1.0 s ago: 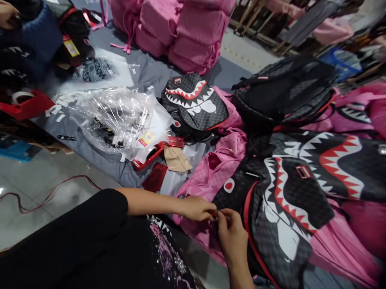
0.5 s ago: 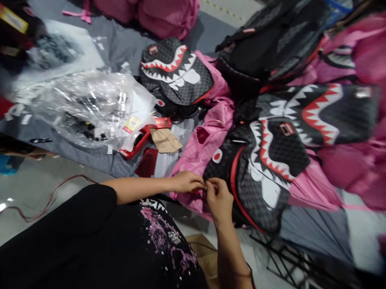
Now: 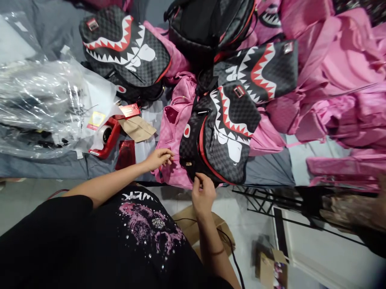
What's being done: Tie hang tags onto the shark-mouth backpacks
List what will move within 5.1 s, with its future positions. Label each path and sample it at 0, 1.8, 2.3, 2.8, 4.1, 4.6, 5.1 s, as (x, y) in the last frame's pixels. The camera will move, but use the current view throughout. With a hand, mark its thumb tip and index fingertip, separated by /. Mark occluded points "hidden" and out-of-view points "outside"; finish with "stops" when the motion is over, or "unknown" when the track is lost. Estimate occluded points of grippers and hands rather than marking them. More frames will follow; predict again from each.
black checkered shark-mouth backpack: (222, 135) hidden (113, 20) (118, 27) (119, 22) stops
black checkered shark-mouth backpack: (259, 72) (259, 72) (259, 72) (255, 71) (211, 150) (210, 138) (217, 137)

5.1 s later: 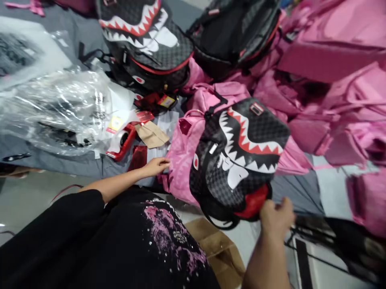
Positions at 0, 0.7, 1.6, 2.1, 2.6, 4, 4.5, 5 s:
black checkered shark-mouth backpack: (236, 152) (247, 154) stops
yellow and red hang tag: (115, 124) (115, 124) (106, 119) (89, 116) (99, 100) (158, 143) (152, 147) (155, 156)
left hand: (169, 163)/(171, 161) (109, 139)/(113, 138) (107, 124)/(107, 123) (91, 120)/(87, 113) (102, 106)/(103, 104) (150, 154)/(156, 140) (146, 146)/(150, 142) (150, 158)/(157, 150)

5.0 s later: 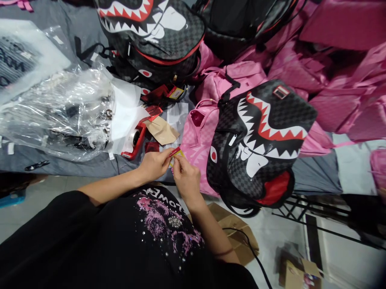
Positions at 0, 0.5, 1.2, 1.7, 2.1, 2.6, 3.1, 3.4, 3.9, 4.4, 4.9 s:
yellow and red hang tag: (176, 157) (172, 170) (169, 186) (173, 191) (179, 189) (176, 188) (181, 191) (180, 191) (191, 182) (198, 194) (193, 193)
shiny dark red card tag: hidden hidden hidden (154, 157) (154, 157) (155, 153) (171, 157) (173, 154) (174, 156) (179, 175) (189, 170)
left hand: (170, 159)/(174, 150) (169, 173)/(174, 169) (165, 170)/(163, 172) (155, 155)/(147, 149) (152, 151)/(150, 151) (153, 147)/(153, 149) (168, 148)/(166, 145) (169, 145)/(166, 143) (172, 152)/(163, 136) (182, 158)/(182, 159) (187, 166)/(195, 162)
right hand: (176, 160)/(171, 158) (174, 171)/(172, 178) (171, 182)/(167, 182) (178, 186)/(173, 186) (182, 182)/(177, 181) (178, 178)/(174, 177) (184, 169)/(180, 172) (187, 170)/(184, 175) (191, 166)/(191, 174) (202, 169)/(199, 173) (196, 168)/(194, 171)

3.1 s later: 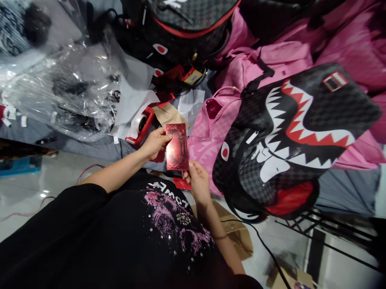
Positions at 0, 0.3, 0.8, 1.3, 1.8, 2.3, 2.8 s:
yellow and red hang tag: (182, 184) (181, 184) (194, 177) (200, 191) (195, 188) (181, 184) hidden
shiny dark red card tag: (177, 147) (178, 144) (180, 147) (181, 168) (193, 163) (196, 162) (199, 161)
left hand: (174, 137)/(172, 133) (176, 134)/(173, 131) (178, 141)/(170, 122) (188, 150)/(188, 151) (193, 159)/(202, 156) (197, 171)/(194, 168) (205, 188)/(202, 189)
right hand: (188, 162)/(184, 164) (192, 163)/(188, 169) (196, 159)/(196, 168) (209, 165)/(205, 168) (203, 162)/(199, 165) (193, 170)/(188, 177) (194, 189)/(189, 187)

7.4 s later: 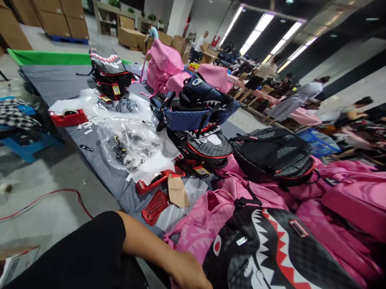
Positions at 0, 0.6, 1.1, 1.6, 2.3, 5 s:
black checkered backpack with padded straps: (273, 155) (273, 155) (273, 155) (273, 155) (273, 155) (284, 150)

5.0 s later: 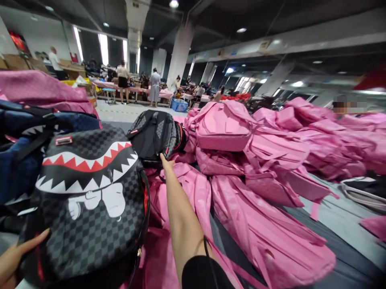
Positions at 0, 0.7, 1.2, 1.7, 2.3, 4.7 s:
black checkered shark-mouth backpack: hidden hidden hidden hidden (120, 207) outside
black checkered backpack with padded straps: (154, 135) hidden hidden outside stops
black checkered shark-mouth backpack: hidden (157, 136) (157, 136) (157, 136) (157, 136) outside

